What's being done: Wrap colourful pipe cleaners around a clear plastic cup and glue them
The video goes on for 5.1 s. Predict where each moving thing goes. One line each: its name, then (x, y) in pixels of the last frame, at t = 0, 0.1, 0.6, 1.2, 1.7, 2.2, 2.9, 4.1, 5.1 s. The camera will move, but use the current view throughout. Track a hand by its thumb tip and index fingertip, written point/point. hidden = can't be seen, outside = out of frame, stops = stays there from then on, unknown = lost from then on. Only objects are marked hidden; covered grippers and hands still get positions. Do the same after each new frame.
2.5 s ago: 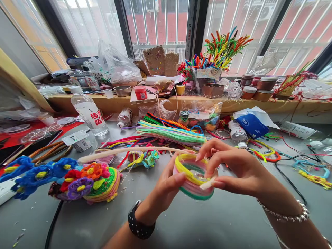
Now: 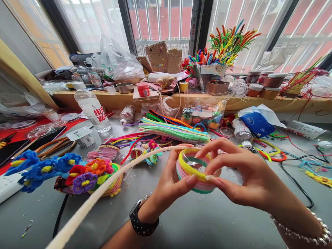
left hand: (195, 179)/(193, 151) (195, 179)/(193, 151) (195, 181)/(193, 150) (197, 183)/(194, 151) (197, 183)/(194, 149) (198, 182)/(194, 151) (199, 182)/(194, 150) (192, 176)/(192, 150) (173, 155)/(205, 157)
right hand: (207, 181)/(208, 185) (207, 182)/(208, 186) (208, 183)/(206, 181) (210, 185)/(204, 174) (210, 186)/(204, 173) (211, 185)/(203, 170) (213, 184)/(201, 156) (212, 182)/(206, 155) (212, 162)/(207, 167)

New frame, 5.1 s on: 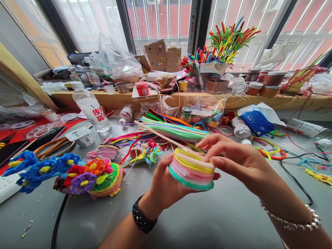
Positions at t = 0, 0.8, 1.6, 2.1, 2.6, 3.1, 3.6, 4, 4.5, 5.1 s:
clear plastic cup wrapped in colourful pipe cleaners: (192, 169) (188, 156) (189, 159) (187, 159) (187, 159) (187, 160) (186, 160) (188, 160) (183, 154) (189, 170)
left hand: (172, 154)/(204, 156) (186, 158)/(191, 139) (180, 150)/(196, 148) (178, 153)/(196, 148) (178, 151)/(196, 146) (178, 151)/(196, 146) (178, 152)/(196, 147) (176, 150)/(194, 146) (170, 146)/(191, 143) (168, 156)/(203, 151)
right hand: (211, 162)/(206, 166) (200, 156)/(199, 159) (198, 165)/(195, 165) (199, 169)/(195, 170) (199, 170)/(196, 171) (200, 171)/(195, 173) (199, 173)/(194, 173) (199, 168)/(191, 157) (203, 156)/(199, 155) (217, 143)/(211, 141)

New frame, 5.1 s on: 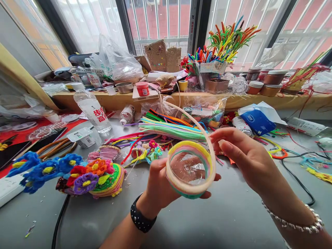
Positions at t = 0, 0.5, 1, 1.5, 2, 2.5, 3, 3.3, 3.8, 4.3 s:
clear plastic cup wrapped in colourful pipe cleaners: (190, 169) (201, 187) (203, 183) (198, 166) (199, 166) (198, 164) (197, 164) (197, 163) (197, 163) (200, 157)
left hand: (170, 156)/(204, 151) (177, 183)/(209, 149) (185, 184)/(205, 147) (194, 172)/(195, 141) (205, 181)/(198, 140) (203, 176)/(197, 142) (203, 176)/(197, 143) (202, 175)/(197, 142) (202, 175)/(198, 143) (190, 160)/(192, 137)
right hand: (218, 143)/(212, 141) (215, 153)/(218, 160) (215, 148)/(215, 156) (207, 148)/(204, 146) (211, 155)/(205, 147) (206, 150)/(204, 149) (206, 150)/(203, 149) (206, 150)/(203, 149) (206, 150)/(203, 149) (206, 146)/(206, 145)

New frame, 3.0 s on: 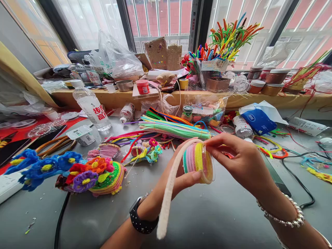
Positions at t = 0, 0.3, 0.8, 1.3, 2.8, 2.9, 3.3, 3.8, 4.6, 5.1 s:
clear plastic cup wrapped in colourful pipe cleaners: (198, 163) (197, 162) (197, 162) (200, 156) (227, 126) (226, 126) (203, 145) (196, 158) (195, 162) (194, 163)
left hand: (204, 175)/(198, 141) (203, 174)/(198, 141) (203, 173)/(198, 142) (191, 159)/(193, 135) outside unknown
right hand: (207, 148)/(204, 147) (207, 149)/(204, 147) (207, 149)/(204, 148) (207, 144)/(206, 144) (226, 129)/(227, 128) (225, 128)/(226, 128) (211, 140)/(213, 138) (206, 149)/(205, 149) (204, 151)/(205, 151) (204, 151)/(203, 151)

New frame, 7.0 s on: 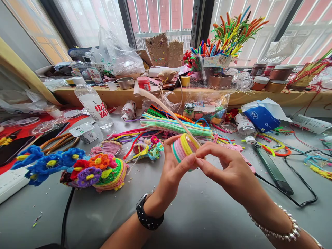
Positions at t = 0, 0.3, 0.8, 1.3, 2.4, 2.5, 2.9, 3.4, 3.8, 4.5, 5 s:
clear plastic cup wrapped in colourful pipe cleaners: (186, 152) (186, 152) (188, 156) (195, 147) (191, 153) (190, 154) (188, 154) (190, 153) (187, 151) (179, 145) (176, 149)
left hand: (194, 154)/(181, 140) (194, 154)/(181, 140) (185, 147)/(181, 137) (167, 136)/(167, 138) (187, 150)/(197, 141) (189, 151)/(196, 141) (192, 151)/(194, 142) (190, 149)/(195, 143) (186, 145)/(193, 142) (168, 139)/(182, 136) (160, 144)/(181, 139)
right hand: (196, 161)/(193, 165) (197, 162)/(195, 166) (195, 162)/(194, 167) (205, 152)/(205, 157) (203, 159)/(200, 162) (201, 161)/(199, 164) (199, 160)/(198, 163) (209, 150)/(202, 152) (228, 140)/(217, 143) (214, 147)/(215, 157) (251, 128)/(225, 136)

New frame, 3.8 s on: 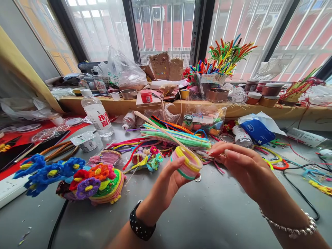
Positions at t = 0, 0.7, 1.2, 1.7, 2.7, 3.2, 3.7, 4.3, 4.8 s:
clear plastic cup wrapped in colourful pipe cleaners: (186, 163) (178, 157) (176, 161) (177, 161) (180, 162) (181, 163) (181, 162) (182, 163) (184, 160)
left hand: (185, 157)/(192, 153) (168, 151)/(181, 148) (160, 155)/(180, 151) (161, 157)/(182, 143) (165, 155)/(185, 150) (166, 155)/(185, 142) (166, 155)/(184, 141) (171, 158)/(187, 144) (196, 169)/(173, 141)
right hand: (224, 153)/(214, 156) (211, 159)/(213, 170) (244, 143)/(221, 149) (230, 144)/(224, 154) (223, 152)/(225, 160) (215, 154)/(215, 152) (219, 146)/(211, 148) (210, 155)/(216, 153) (219, 141)/(217, 141)

